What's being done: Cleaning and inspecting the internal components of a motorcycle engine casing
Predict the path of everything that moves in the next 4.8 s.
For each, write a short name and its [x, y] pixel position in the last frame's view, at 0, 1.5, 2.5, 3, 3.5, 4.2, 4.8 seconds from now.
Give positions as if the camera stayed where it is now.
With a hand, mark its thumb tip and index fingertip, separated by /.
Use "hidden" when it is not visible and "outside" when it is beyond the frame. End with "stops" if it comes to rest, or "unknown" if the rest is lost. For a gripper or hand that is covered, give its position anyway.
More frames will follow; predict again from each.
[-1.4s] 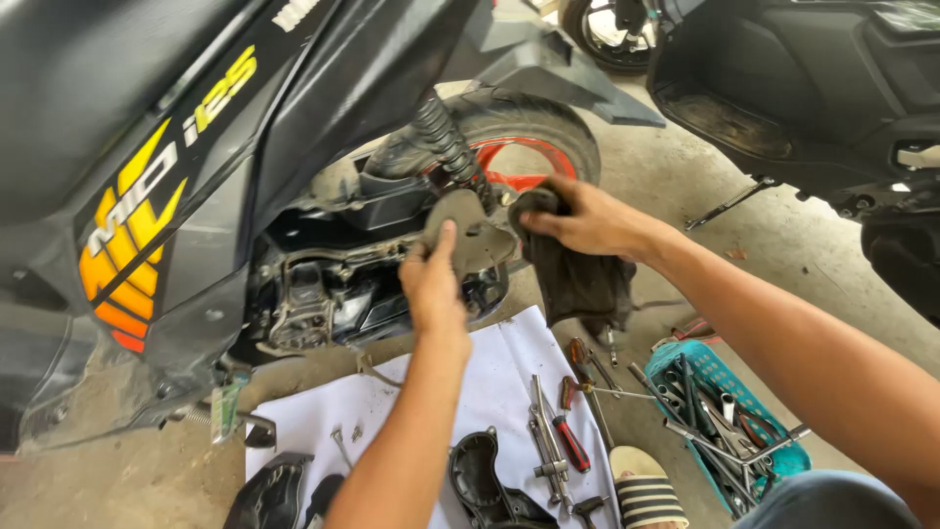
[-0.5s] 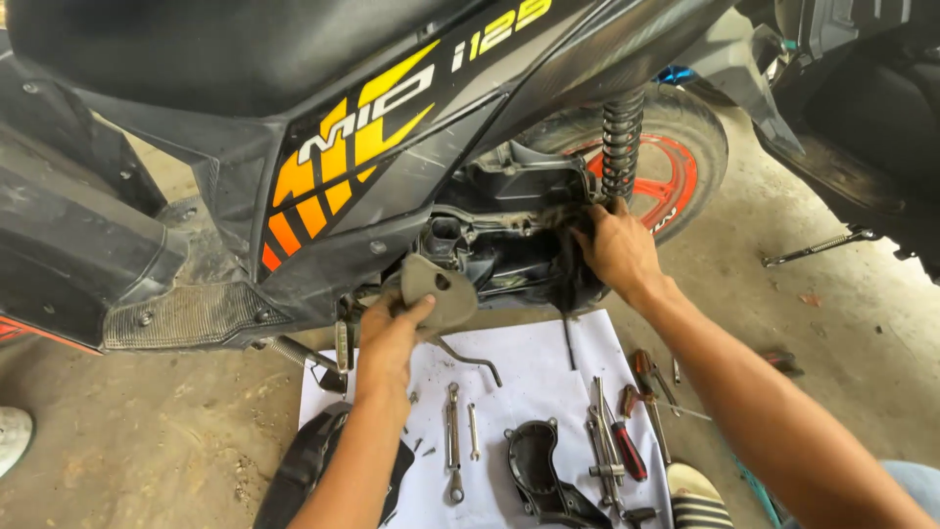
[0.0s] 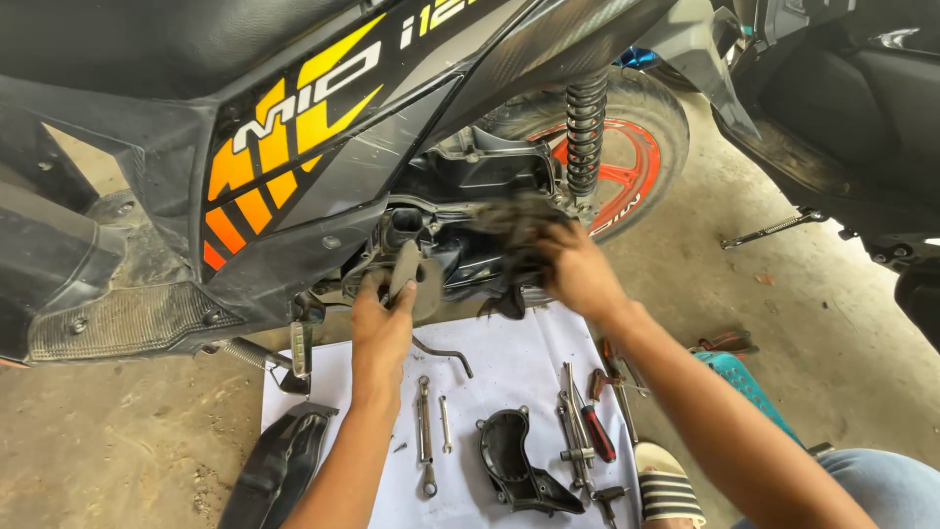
flat gray cover plate with a hole: [414, 282] [377, 374] [359, 375] [368, 366] [346, 344] [356, 352] [361, 372]
dark cleaning rag: [519, 250] [637, 262] [384, 355] [454, 359] [382, 366] [406, 360] [414, 362]
left hand: [414, 284]/[398, 277] [365, 378]/[355, 372] [343, 353]/[340, 354] stops
right hand: [549, 268]/[537, 255] [671, 225]/[652, 224] [378, 297]/[392, 268] [421, 300]/[415, 275] [374, 313]/[396, 270] [368, 311]/[380, 263] [387, 312]/[395, 253]

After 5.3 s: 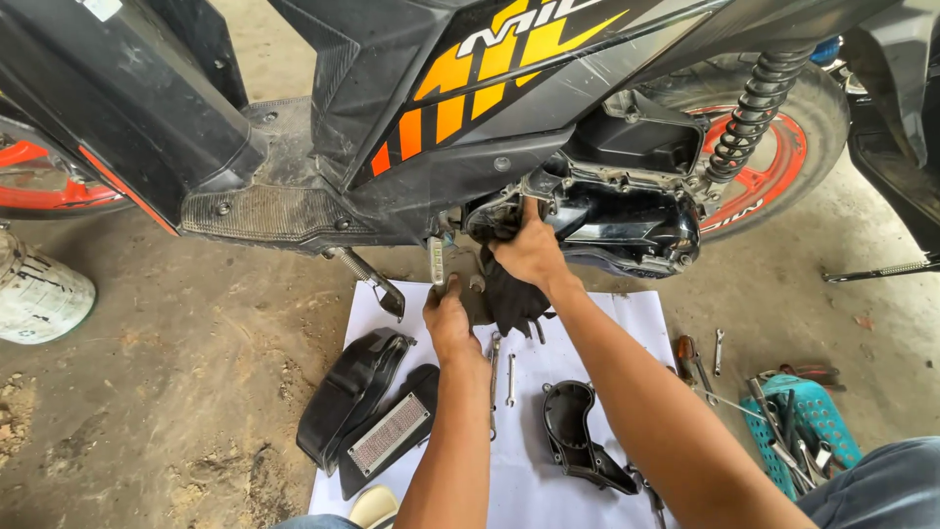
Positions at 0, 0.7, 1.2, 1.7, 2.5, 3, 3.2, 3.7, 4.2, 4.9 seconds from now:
flat gray cover plate with a hole: [466, 284] [474, 295] [471, 288] [475, 287] [474, 290] [473, 300] [463, 296] [440, 310] [459, 313] [491, 289]
dark cleaning rag: [511, 292] [542, 318] [528, 298] [525, 294] [552, 309] [506, 289] [492, 312] [483, 319] [520, 213] [583, 188]
left hand: [457, 269]/[442, 276] [458, 272]/[450, 278] [464, 269]/[451, 275] [461, 274]/[454, 282] [461, 279]/[448, 281] [458, 288]/[447, 285] [455, 285]/[443, 282] [434, 299]/[427, 298] [440, 294]/[431, 295] [473, 275]/[460, 277]
right hand: [493, 242]/[522, 190] [521, 272]/[534, 205] [507, 258]/[522, 207] [496, 252]/[511, 204] [521, 272]/[534, 210] [494, 246]/[504, 179] [485, 256]/[490, 205] [470, 271]/[484, 240] [484, 230]/[473, 202] [609, 170]/[611, 158]

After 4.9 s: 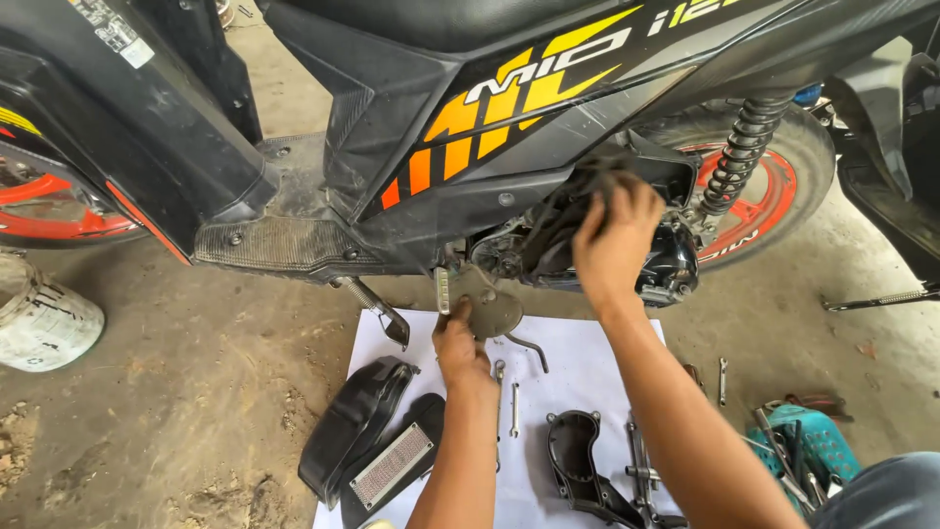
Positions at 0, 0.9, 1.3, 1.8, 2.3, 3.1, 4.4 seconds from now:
flat gray cover plate with a hole: [486, 309] [468, 320] [467, 309] [472, 327] [482, 316] [473, 320] [473, 314]
dark cleaning rag: [570, 213] [519, 239] [522, 241] [524, 242] [513, 240] [541, 268] [478, 262]
left hand: [469, 295]/[456, 296] [452, 305]/[441, 305] [459, 301]/[449, 299] [451, 310]/[442, 307] [466, 310]/[455, 306] [461, 308]/[450, 309] [470, 308]/[456, 306]
right hand: [593, 196]/[595, 185] [518, 270]/[507, 256] [505, 276]/[507, 236] [511, 281]/[518, 236] [501, 268]/[506, 232] [532, 305]/[513, 260] [493, 291]/[477, 277]

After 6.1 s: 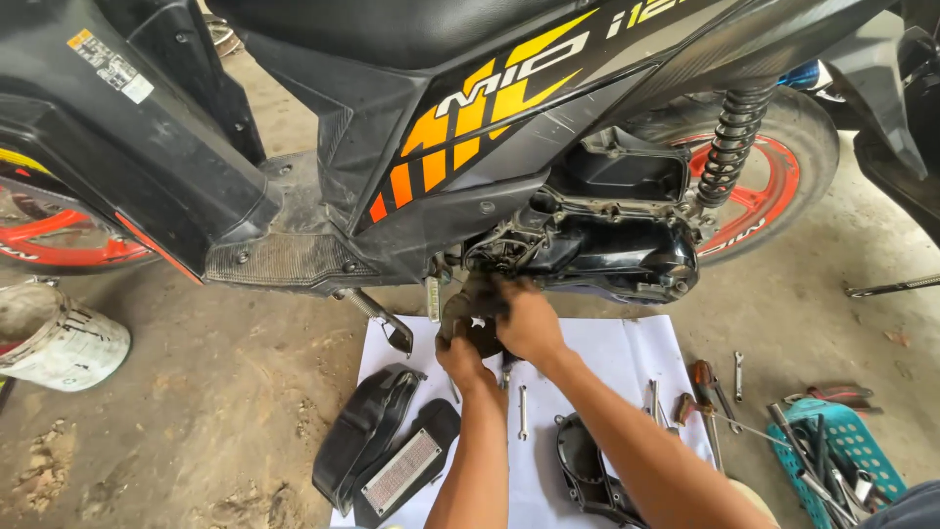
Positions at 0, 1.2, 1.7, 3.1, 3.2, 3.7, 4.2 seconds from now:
flat gray cover plate with a hole: [470, 326] [434, 331] [448, 329] [444, 332] [441, 330] [468, 332] [472, 329]
dark cleaning rag: [489, 294] [470, 281] [503, 323] [488, 259] [483, 269] [526, 315] [519, 306]
left hand: [460, 318]/[454, 317] [425, 328]/[415, 335] [435, 325]/[429, 329] [435, 328]/[432, 332] [436, 330]/[431, 331] [449, 324]/[442, 328] [453, 322]/[445, 325]
right hand: [508, 315]/[493, 285] [474, 285]/[496, 245] [519, 303]/[536, 284] [507, 254]/[499, 263] [500, 256]/[506, 260] [530, 296]/[515, 285] [521, 307]/[513, 302]

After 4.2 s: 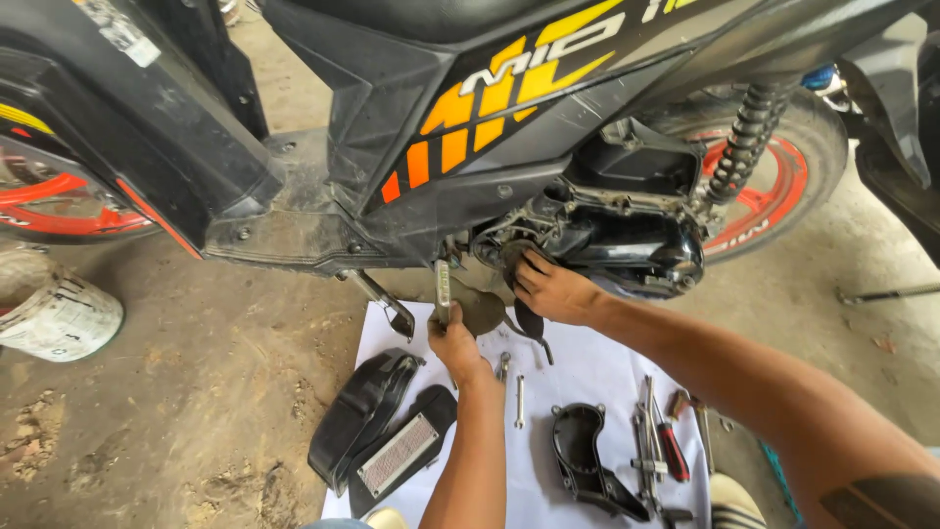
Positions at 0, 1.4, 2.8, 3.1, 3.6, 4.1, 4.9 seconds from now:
flat gray cover plate with a hole: [474, 309] [456, 304] [432, 316] stops
dark cleaning rag: [523, 287] [513, 265] [483, 293] [483, 292] [479, 285] [479, 258] [472, 264]
left hand: [456, 301]/[447, 304] [441, 298]/[435, 302] [420, 306]/[413, 317] stops
right hand: [525, 287]/[517, 282] [528, 283]/[515, 274] [499, 304]/[501, 267] [500, 298]/[500, 264] [490, 301]/[489, 266] [482, 269]/[483, 235] [473, 287]/[469, 251]

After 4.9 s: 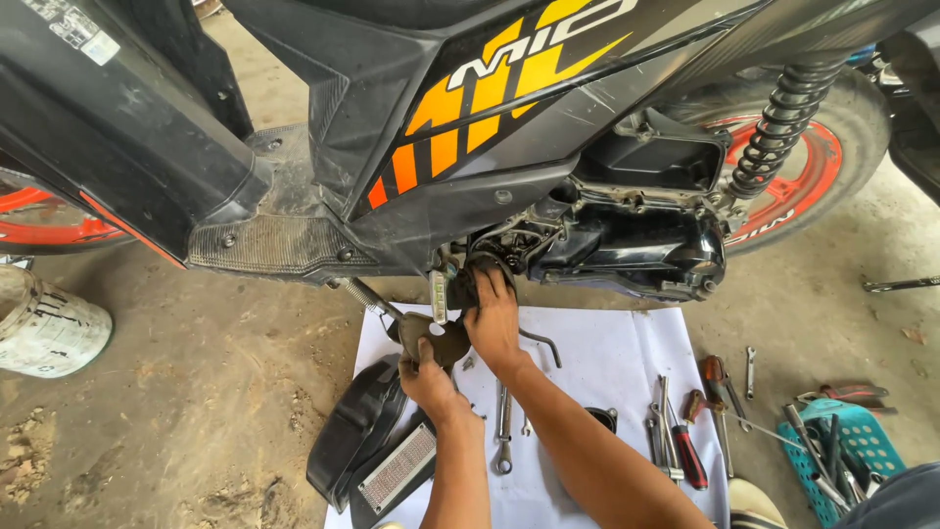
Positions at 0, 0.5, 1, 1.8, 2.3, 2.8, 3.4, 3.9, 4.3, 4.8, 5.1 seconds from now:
flat gray cover plate with a hole: [433, 339] [439, 343] [434, 339] [438, 341] [440, 343] [446, 335] [443, 335] [447, 338] [455, 331] [447, 343] [450, 341]
dark cleaning rag: [476, 281] [501, 314] [468, 284] [536, 296] [490, 317] [520, 317] [512, 315] [508, 321] [505, 313] [487, 282] [500, 323]
left hand: [422, 331]/[417, 339] [424, 335]/[416, 344] [423, 334]/[419, 341] [422, 338]/[417, 344] [425, 337]/[424, 342] [431, 333]/[430, 339] [427, 332]/[426, 338] [433, 333]/[431, 338] stops
right hand: [478, 305]/[471, 267] [521, 310]/[510, 288] [477, 306]/[474, 272] [538, 257]/[511, 232] [498, 288]/[472, 258] [534, 261]/[514, 239] [522, 263]/[525, 274] [494, 273]/[498, 287] [524, 265]/[510, 269] [485, 294]/[477, 273] [512, 261]/[514, 256]

